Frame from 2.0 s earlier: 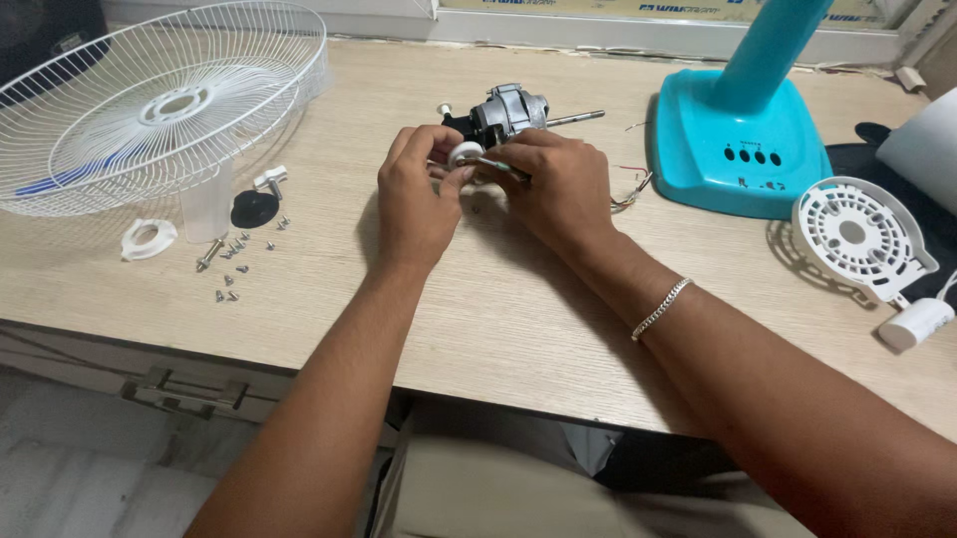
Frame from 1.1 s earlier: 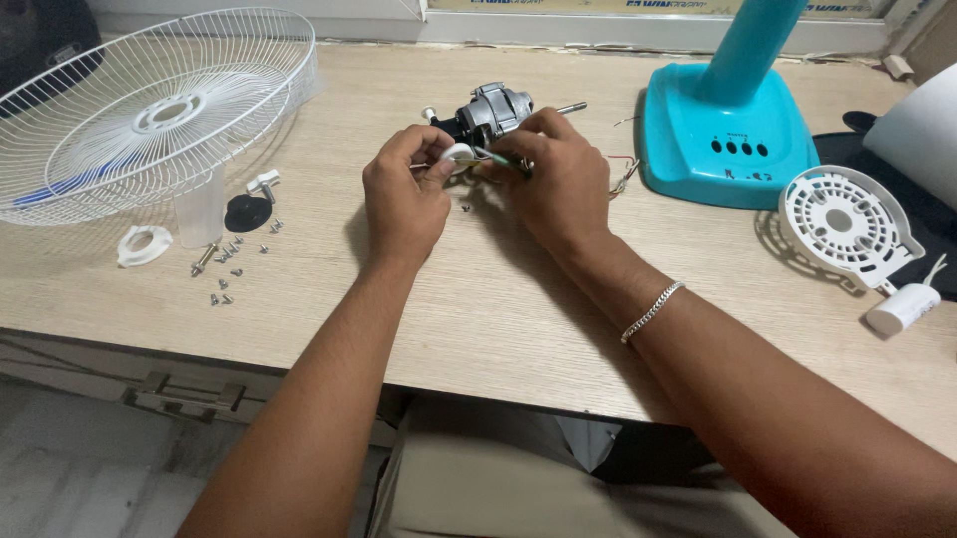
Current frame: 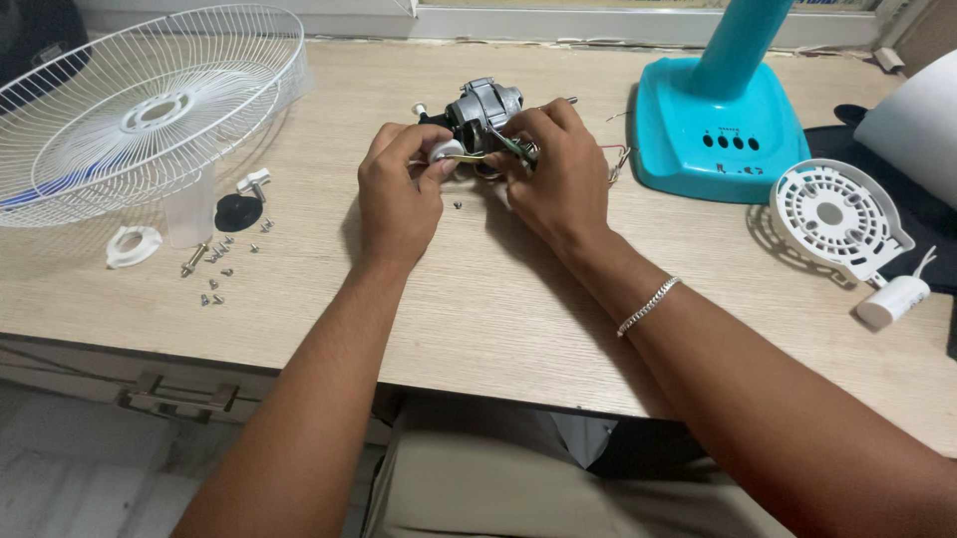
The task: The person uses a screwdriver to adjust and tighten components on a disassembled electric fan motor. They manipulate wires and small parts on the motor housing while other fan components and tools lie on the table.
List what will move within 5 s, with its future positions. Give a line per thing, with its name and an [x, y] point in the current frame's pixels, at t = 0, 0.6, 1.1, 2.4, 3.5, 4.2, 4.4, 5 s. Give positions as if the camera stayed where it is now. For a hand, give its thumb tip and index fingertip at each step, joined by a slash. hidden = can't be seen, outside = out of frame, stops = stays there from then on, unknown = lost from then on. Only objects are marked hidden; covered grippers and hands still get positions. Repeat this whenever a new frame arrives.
green-handled screwdriver: [513, 145] [471, 191] [473, 189] [512, 161] [525, 152] [523, 155] [522, 154] [515, 154]
left hand: [452, 159]/[452, 136] [453, 163]/[451, 137] [455, 163]/[453, 137] [462, 168]/[456, 143] [468, 173]/[475, 148] [473, 166]/[477, 151] stops
right hand: [492, 160]/[508, 139] [464, 210]/[473, 204] [456, 212]/[461, 191] [477, 182]/[469, 172] [481, 173]/[482, 160] [484, 173]/[488, 156] [482, 173]/[485, 159] [475, 181]/[481, 161]

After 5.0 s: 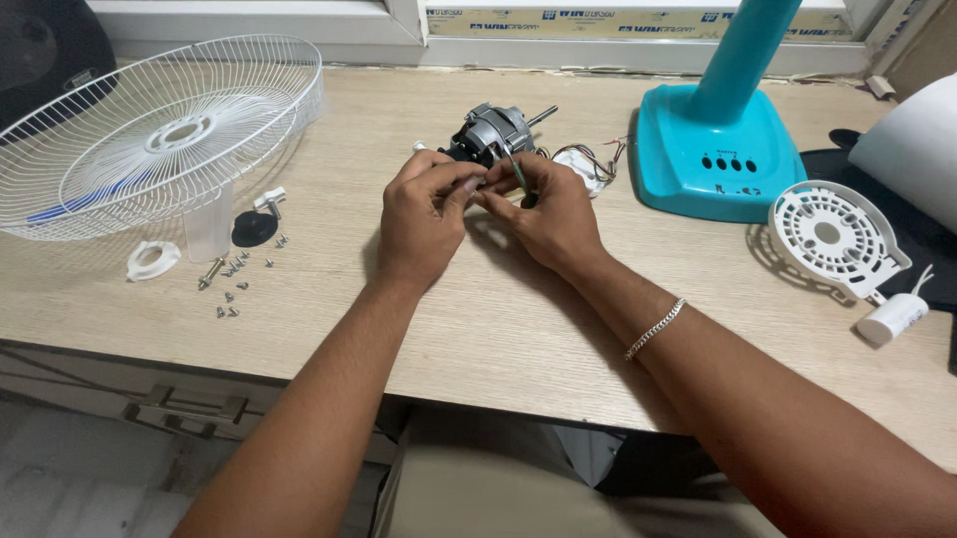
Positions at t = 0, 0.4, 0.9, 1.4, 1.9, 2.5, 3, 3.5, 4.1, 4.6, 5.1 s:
green-handled screwdriver: [519, 173] [519, 172] [518, 173] [527, 171] [532, 177] [514, 181] [523, 177] [525, 176] [513, 173] [534, 195] [511, 199]
left hand: [474, 182]/[484, 172] [470, 182]/[484, 171] [470, 183]/[484, 172] [481, 205]/[490, 183] [472, 184]/[473, 185] [464, 183]/[467, 184] [482, 192]/[476, 188] [481, 192]/[476, 185] [481, 194]/[477, 178] stops
right hand: [481, 199]/[487, 180] [482, 196]/[490, 180] [478, 199]/[490, 187] [487, 194]/[504, 189] [494, 196]/[518, 174] [501, 195]/[505, 188] [505, 183]/[515, 157] [494, 189]/[502, 185] [507, 181]/[495, 165] [516, 202]/[504, 193] [505, 206]/[503, 196]

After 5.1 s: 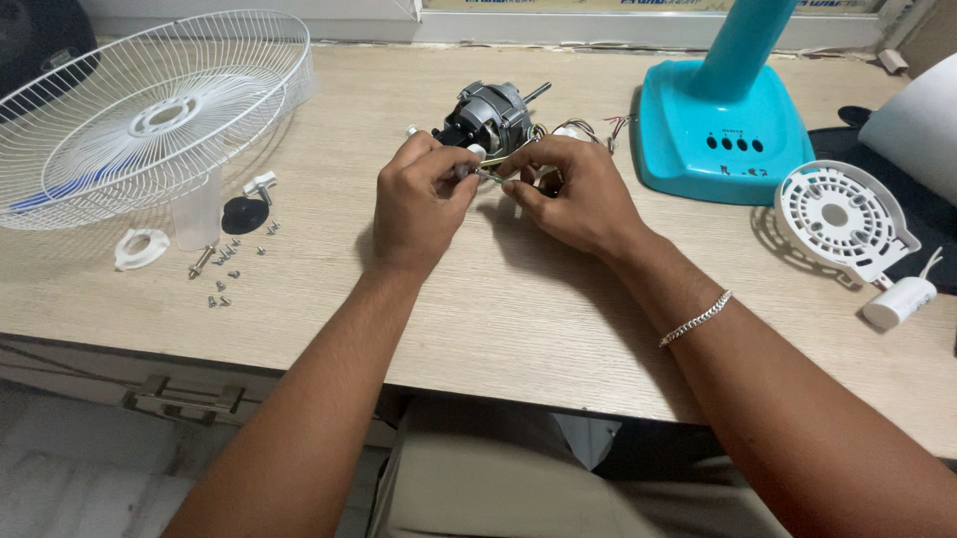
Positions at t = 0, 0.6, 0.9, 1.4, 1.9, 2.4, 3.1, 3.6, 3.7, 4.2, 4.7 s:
green-handled screwdriver: [511, 181] [525, 180] [524, 181] [517, 178] [520, 183] [516, 183] [506, 184] [510, 188] [505, 183] [489, 177] [486, 178]
right hand: [505, 188]/[503, 178] [505, 189]/[503, 177] [506, 190]/[506, 178] [504, 185]/[504, 179] [496, 194]/[508, 182] [497, 185]/[503, 182] [494, 189]/[508, 189] [486, 205]/[510, 181] [490, 194]/[510, 183] [496, 182]/[504, 182] [494, 185]/[504, 179]

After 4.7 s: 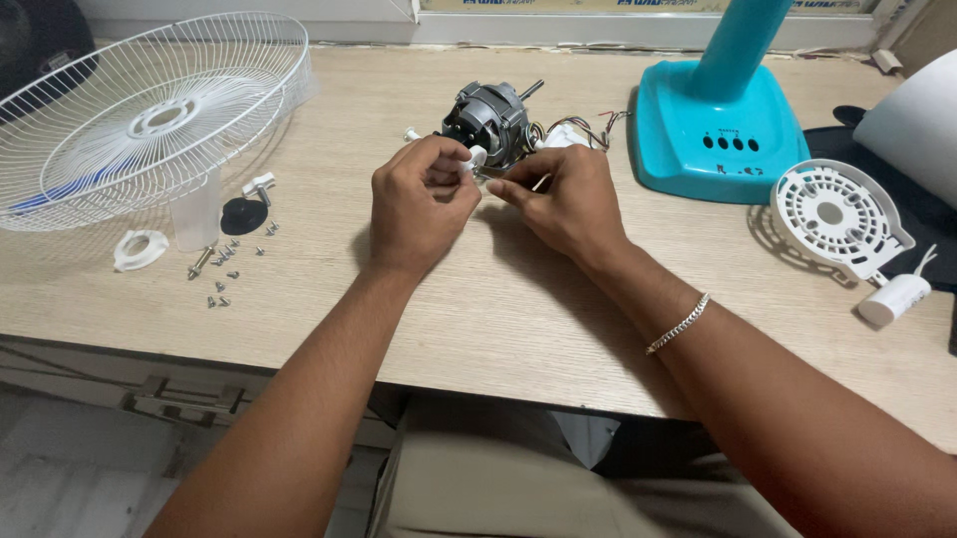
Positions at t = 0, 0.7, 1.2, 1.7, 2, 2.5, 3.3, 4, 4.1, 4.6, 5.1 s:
green-handled screwdriver: [486, 181] [492, 182] [505, 187] [496, 186] [485, 180] [497, 186] [506, 185] [495, 179] [506, 207] [501, 171] [522, 173]
left hand: [468, 175]/[467, 157] [467, 172]/[463, 159] [469, 174]/[460, 152] [468, 173]/[460, 153] [466, 167]/[462, 156] [450, 161]/[460, 153] [453, 162]/[462, 152] [462, 163]/[466, 155] [462, 163]/[466, 155] [484, 175]/[467, 154] [468, 169]/[467, 160]
right hand: [493, 188]/[503, 182] [492, 195]/[506, 195] [489, 201]/[503, 188] [490, 192]/[502, 188] [489, 186]/[503, 193] [497, 202]/[508, 193] [490, 192]/[503, 181] [491, 185]/[499, 197] [487, 181]/[493, 196] [500, 169]/[512, 187] [511, 202]/[513, 174]

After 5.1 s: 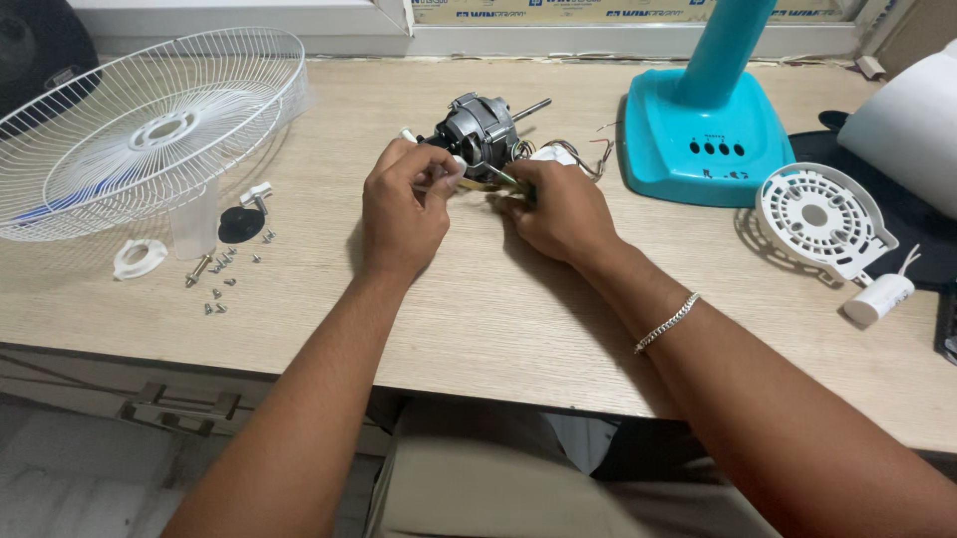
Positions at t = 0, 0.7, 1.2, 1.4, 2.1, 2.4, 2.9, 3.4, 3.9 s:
green-handled screwdriver: [510, 179] [520, 161] [537, 156] [499, 184] [503, 195] [499, 196] [496, 195] [483, 194] [497, 233]
right hand: [500, 207]/[501, 181] [507, 167]/[511, 138] [514, 155]/[538, 140] [493, 196]/[511, 191] [481, 205]/[489, 202] [478, 206]/[486, 200] [478, 202]/[488, 200] [472, 198]/[481, 198] [473, 195]/[482, 216]

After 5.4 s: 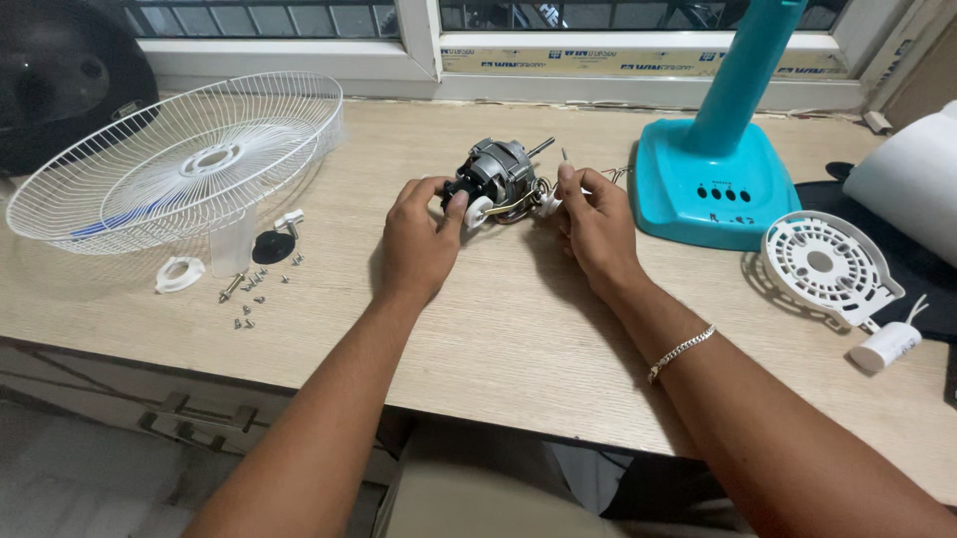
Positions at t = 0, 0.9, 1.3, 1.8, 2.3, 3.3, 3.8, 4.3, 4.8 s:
green-handled screwdriver: [567, 164] [579, 172] [583, 166] [578, 169] [577, 170] [580, 168] [578, 173] [577, 196] [568, 203]
left hand: [466, 195]/[455, 185] [448, 197]/[457, 183] [452, 203]/[458, 188] [486, 208]/[460, 190] [471, 200]/[465, 198] [433, 204]/[423, 188] [445, 197]/[439, 199] [460, 195]/[453, 227] [457, 192]/[450, 226]
right hand: [565, 168]/[558, 203] [578, 178]/[563, 208] [585, 171]/[569, 203] [579, 175]/[562, 208] [578, 174]/[563, 207] [581, 173]/[566, 208] [579, 173]/[563, 207] [554, 204]/[556, 210] [545, 217]/[542, 208]

